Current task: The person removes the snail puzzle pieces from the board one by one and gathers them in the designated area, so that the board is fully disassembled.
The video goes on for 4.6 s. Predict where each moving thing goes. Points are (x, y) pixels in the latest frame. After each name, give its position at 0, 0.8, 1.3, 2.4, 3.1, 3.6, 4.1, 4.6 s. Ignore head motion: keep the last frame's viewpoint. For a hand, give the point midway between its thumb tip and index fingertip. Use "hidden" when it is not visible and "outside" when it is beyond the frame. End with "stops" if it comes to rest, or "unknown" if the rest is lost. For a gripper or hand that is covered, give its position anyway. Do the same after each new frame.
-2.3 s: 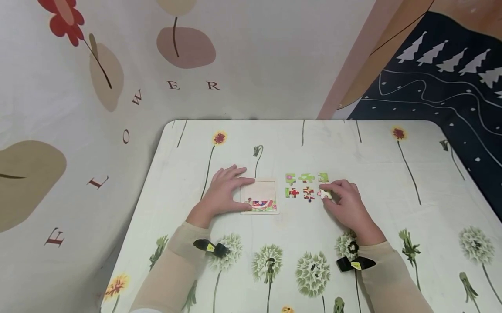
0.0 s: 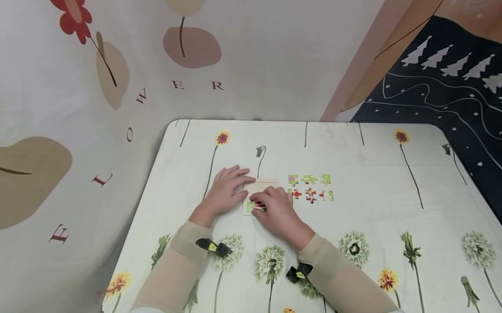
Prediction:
green puzzle corner piece: (250, 207) (250, 206) (250, 206) (292, 213) stops
right hand: (244, 205) (243, 205) (244, 206) (285, 212) (288, 210) (267, 210) (256, 208) (255, 209)

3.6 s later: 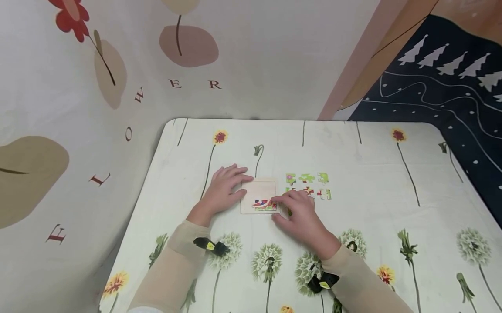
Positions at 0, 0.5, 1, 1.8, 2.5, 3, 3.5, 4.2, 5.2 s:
purple and red striped puzzle piece: (260, 204) (260, 205) (261, 205) (261, 206) (262, 206) (267, 207) (286, 208) (310, 208) (310, 207)
right hand: (265, 209) (254, 206) (253, 208) (254, 207) (253, 208) (257, 208) (277, 210) (303, 210) (290, 204)

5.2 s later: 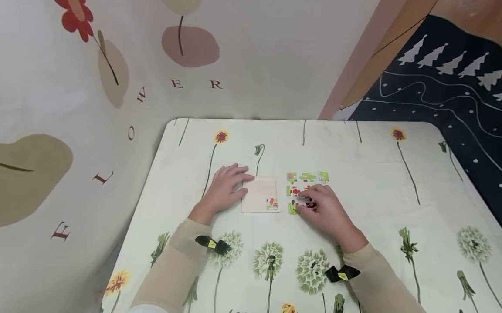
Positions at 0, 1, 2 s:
pink and green puzzle corner piece: (272, 203) (272, 204) (287, 201)
right hand: (291, 203) (264, 205) (277, 202)

